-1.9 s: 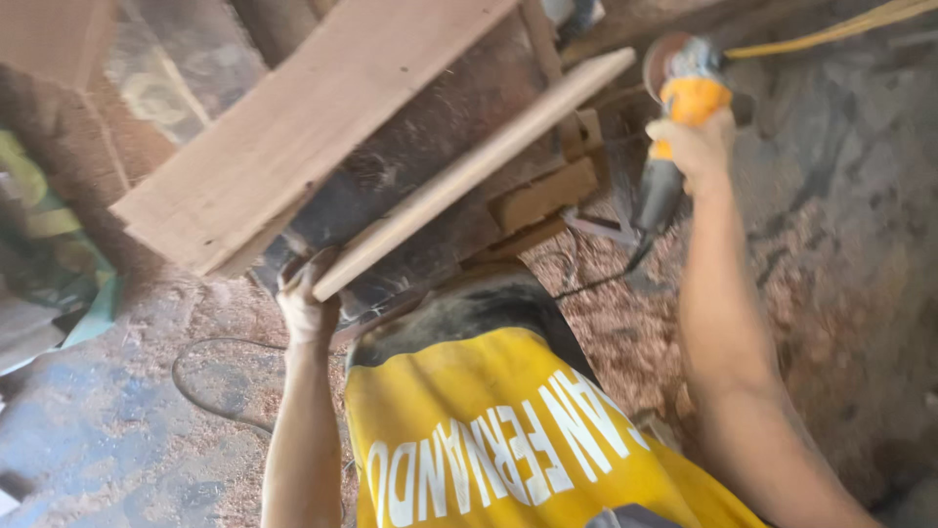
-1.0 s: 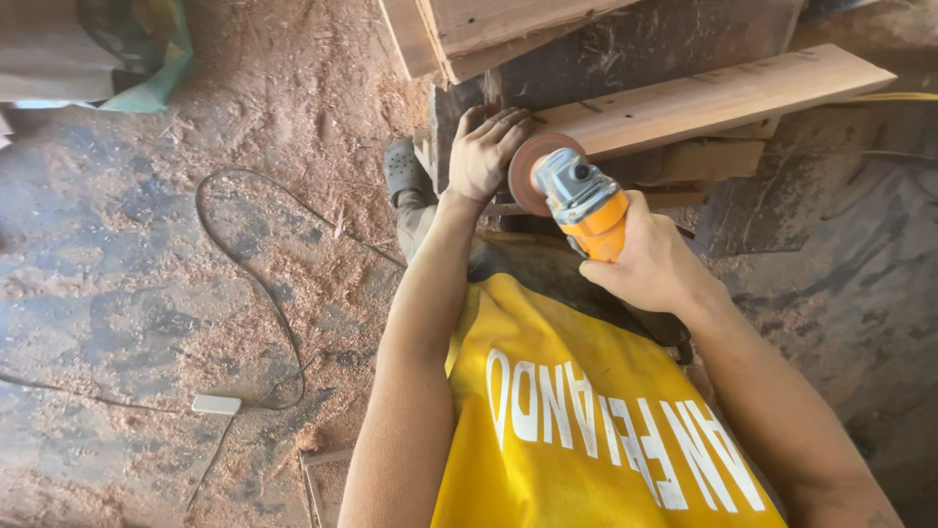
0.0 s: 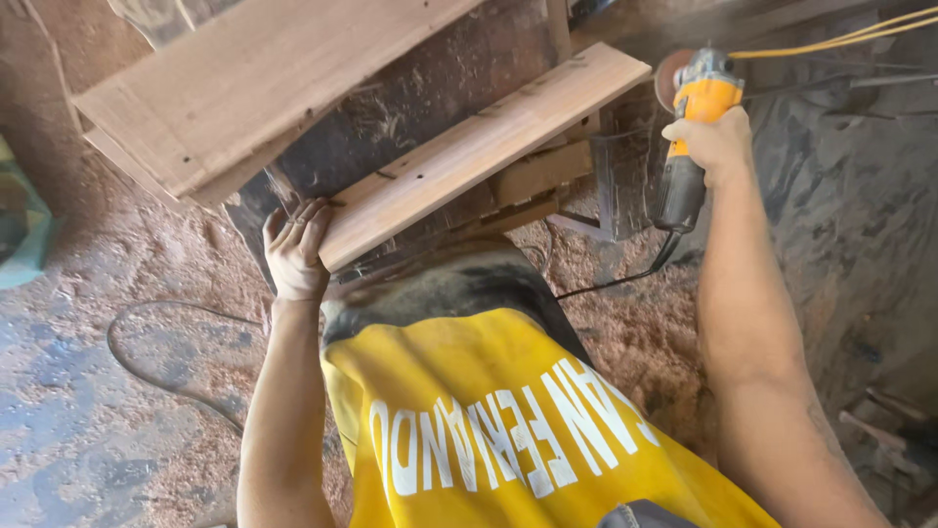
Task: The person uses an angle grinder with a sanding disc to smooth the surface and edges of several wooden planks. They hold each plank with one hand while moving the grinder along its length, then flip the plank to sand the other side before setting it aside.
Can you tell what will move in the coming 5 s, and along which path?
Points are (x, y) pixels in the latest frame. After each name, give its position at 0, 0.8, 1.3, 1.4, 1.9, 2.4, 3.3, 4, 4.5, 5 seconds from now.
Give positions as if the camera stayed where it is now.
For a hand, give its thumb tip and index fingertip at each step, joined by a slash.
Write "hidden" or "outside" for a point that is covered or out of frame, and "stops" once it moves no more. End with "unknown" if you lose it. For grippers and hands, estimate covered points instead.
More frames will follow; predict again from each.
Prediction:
orange angle grinder: (701, 117) (417, 228) (380, 249) (405, 239) (587, 161) (663, 122) (588, 159) (634, 174) (633, 210) (625, 207)
wooden plank with dark slots: (481, 151) (472, 78) (448, 90) (452, 95) (479, 113) (504, 105) (463, 134) (457, 135) (484, 161) (504, 130)
left hand: (316, 222)/(331, 206) (320, 191)/(315, 175) (319, 191)/(306, 176) (304, 190)/(309, 172) (300, 205)/(312, 185) (310, 205)/(318, 195) (273, 238)/(269, 236) (278, 267)/(270, 249) (248, 254)/(233, 209) (325, 227)/(321, 174)
right hand: (673, 133)/(687, 114) (398, 259)/(425, 207) (370, 281)/(391, 226) (391, 270)/(416, 218) (559, 178)/(585, 144) (630, 125)/(657, 108) (567, 186)/(597, 147) (609, 173)/(620, 158) (610, 210)/(627, 192) (600, 209)/(625, 187)

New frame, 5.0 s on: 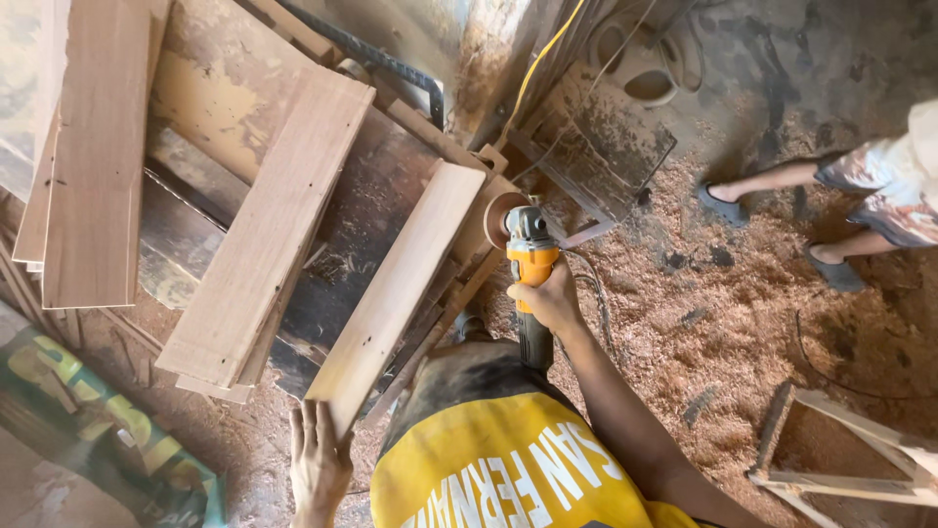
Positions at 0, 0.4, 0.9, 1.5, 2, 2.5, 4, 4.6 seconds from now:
orange angle grinder: (532, 270) (532, 247) (514, 239) (470, 242) (377, 336) (348, 394) (350, 386) (442, 237)
wooden plank with dark slots: (396, 293) (376, 277) (363, 262) (354, 241) (344, 242) (341, 252) (349, 238) (366, 244)
left hand: (348, 427)/(316, 399) (316, 365)/(303, 353) (316, 354)/(302, 344) (319, 356)/(315, 339) (313, 359)/(302, 348) (317, 360)/(304, 354) (330, 358)/(313, 351) (329, 365)/(322, 347)
right hand: (512, 288)/(522, 254) (510, 264)/(515, 242) (506, 251)/(495, 225) (487, 208)/(448, 234) (377, 357)/(363, 337) (350, 419)/(344, 391) (351, 411)/(350, 377) (430, 249)/(431, 239)

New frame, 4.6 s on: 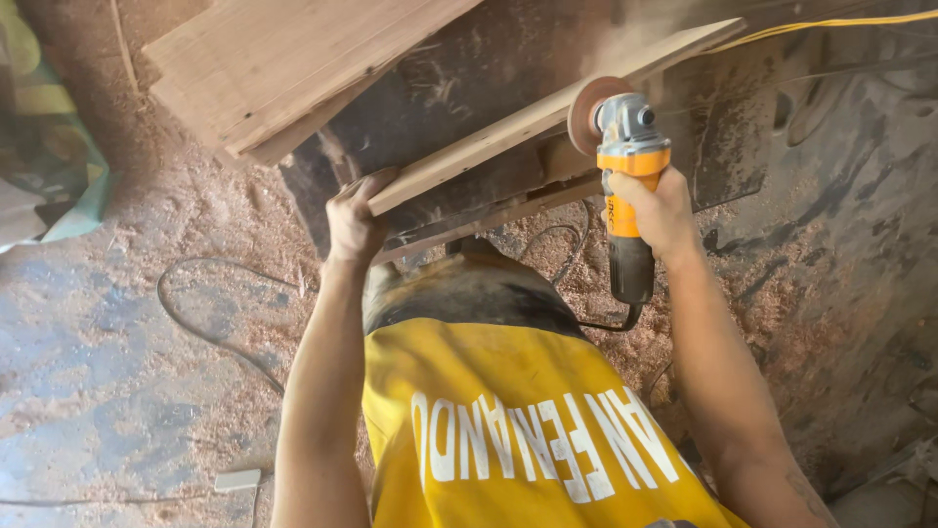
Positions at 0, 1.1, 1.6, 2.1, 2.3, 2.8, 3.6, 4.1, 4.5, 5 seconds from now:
orange angle grinder: (632, 179) (646, 147) (506, 211) (448, 240) (499, 224) (744, 115) (538, 218) (483, 279) (561, 237) (742, 140)
wooden plank with dark slots: (550, 114) (538, 108) (563, 84) (558, 88) (550, 98) (540, 123) (559, 97) (541, 103) (541, 117) (556, 146)
left hand: (380, 192)/(393, 171) (379, 189)/(391, 172) (385, 186)/(395, 167) (398, 192)/(387, 171) (389, 190)/(390, 174) (387, 197)/(397, 179) (392, 198)/(403, 171) (397, 195)/(407, 169) (387, 193)/(400, 175) (396, 210)/(411, 194)
right hand: (614, 181)/(609, 167) (628, 150)/(621, 135) (487, 232)/(491, 199) (439, 273)/(455, 229) (487, 251)/(500, 210) (735, 100)/(726, 96) (525, 242)/(519, 211) (471, 302)/(483, 271) (543, 250)/(544, 228) (732, 129)/(723, 124)

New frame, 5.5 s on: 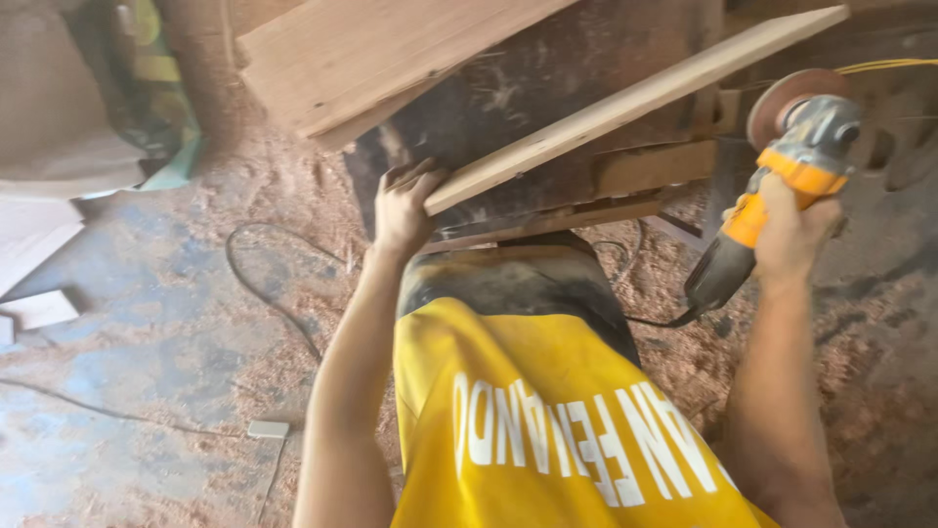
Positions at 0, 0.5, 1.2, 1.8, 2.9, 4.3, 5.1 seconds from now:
orange angle grinder: (777, 191) (505, 228) (572, 211) (823, 127) (741, 196) (782, 218) (762, 216)
wooden plank with dark slots: (630, 107) (612, 81) (634, 76) (583, 109) (590, 4) outside outside
plain wide wooden plank: (388, 51) (388, 51) (388, 51) (388, 51) (388, 51) outside (541, 100)
left hand: (435, 192)/(445, 171) (443, 164)/(436, 142) (420, 168)/(436, 146) (419, 186)/(432, 169) (358, 155)/(360, 98) (476, 110)/outside (470, 127)/(459, 117)
right hand: (767, 177)/(772, 155) (485, 245)/(490, 208) (549, 217)/(555, 189) (840, 98)/(819, 97) (788, 194)/(755, 175) (808, 214)/(792, 190) (728, 221)/(753, 196)

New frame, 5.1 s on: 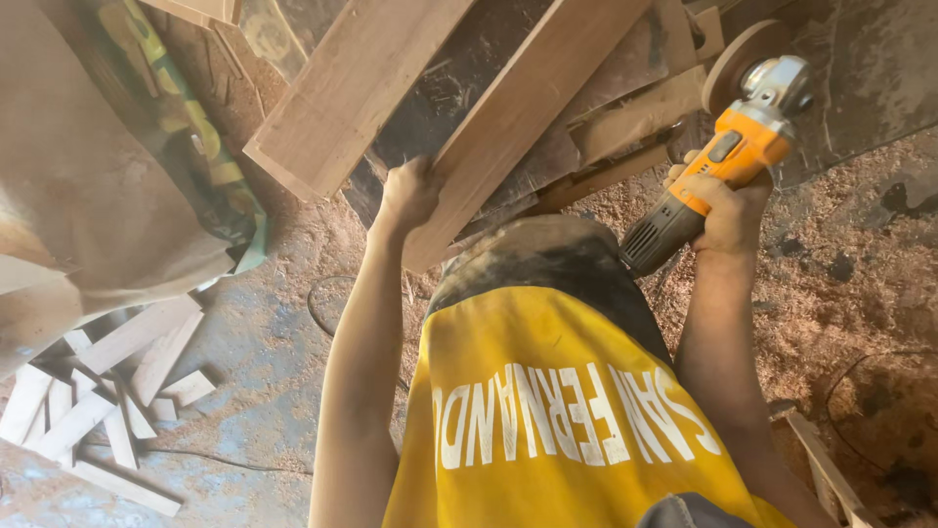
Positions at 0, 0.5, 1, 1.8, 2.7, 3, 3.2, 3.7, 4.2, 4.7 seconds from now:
orange angle grinder: (728, 158) (732, 174) (643, 156) (667, 88) (536, 129) (506, 162) (604, 112) (695, 63) (589, 133) (652, 90)
plain wide wooden plank: (520, 110) (523, 127) (531, 135) (517, 174) (524, 162) (553, 143) (530, 170) (530, 158) (493, 154) (492, 144)
left hand: (443, 173)/(434, 167) (458, 189)/(460, 188) (471, 205)/(431, 150) (458, 196)/(434, 168) (433, 176)/(416, 157) (419, 178)/(409, 155) (423, 184)/(412, 160) (426, 185)/(417, 159) (412, 183)/(402, 154) (416, 183)/(403, 154)
right hand: (694, 176)/(713, 141) (700, 188)/(720, 154) (610, 191)/(626, 154) (643, 119)/(674, 86) (527, 151)/(551, 116) (506, 188)/(526, 148) (587, 138)/(617, 95) (665, 83)/(686, 58) (587, 159)/(616, 124) (632, 103)/(646, 83)

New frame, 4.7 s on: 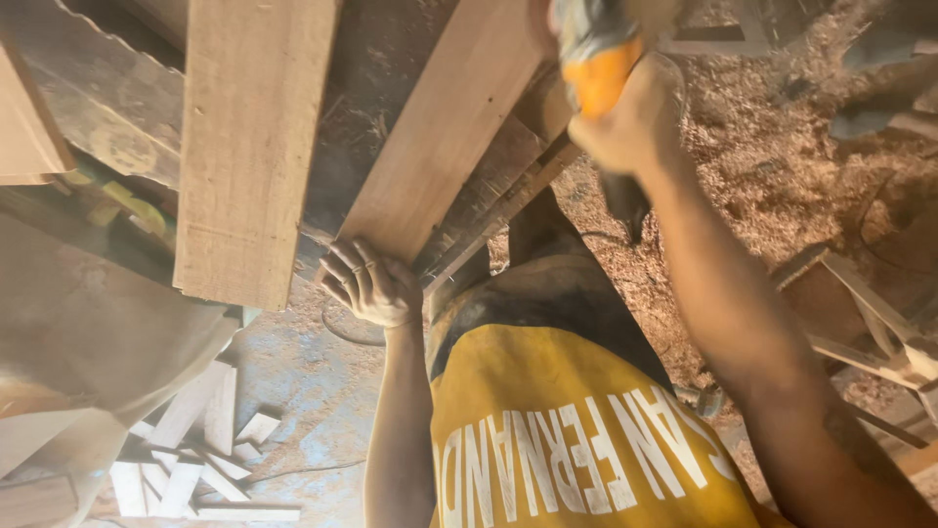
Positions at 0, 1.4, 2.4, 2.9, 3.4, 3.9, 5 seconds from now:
orange angle grinder: (604, 81) outside outside (509, 131) (560, 90) (560, 88) (649, 152)
plain wide wooden plank: (447, 117) (463, 114) (452, 126) (448, 130) (452, 127) (431, 126) (384, 155)
left hand: (378, 258)/(353, 235) (380, 264)/(354, 241) (382, 264)/(360, 241) (382, 265)/(357, 241) (378, 265)/(356, 240) (367, 262)/(346, 239) (445, 161)/(361, 94)
right hand: (583, 105)/(594, 72) (621, 46)/outside (599, 31)/outside (519, 165)/(529, 107) (559, 129)/(581, 62) (557, 128)/(591, 63) (614, 182)/(626, 147)

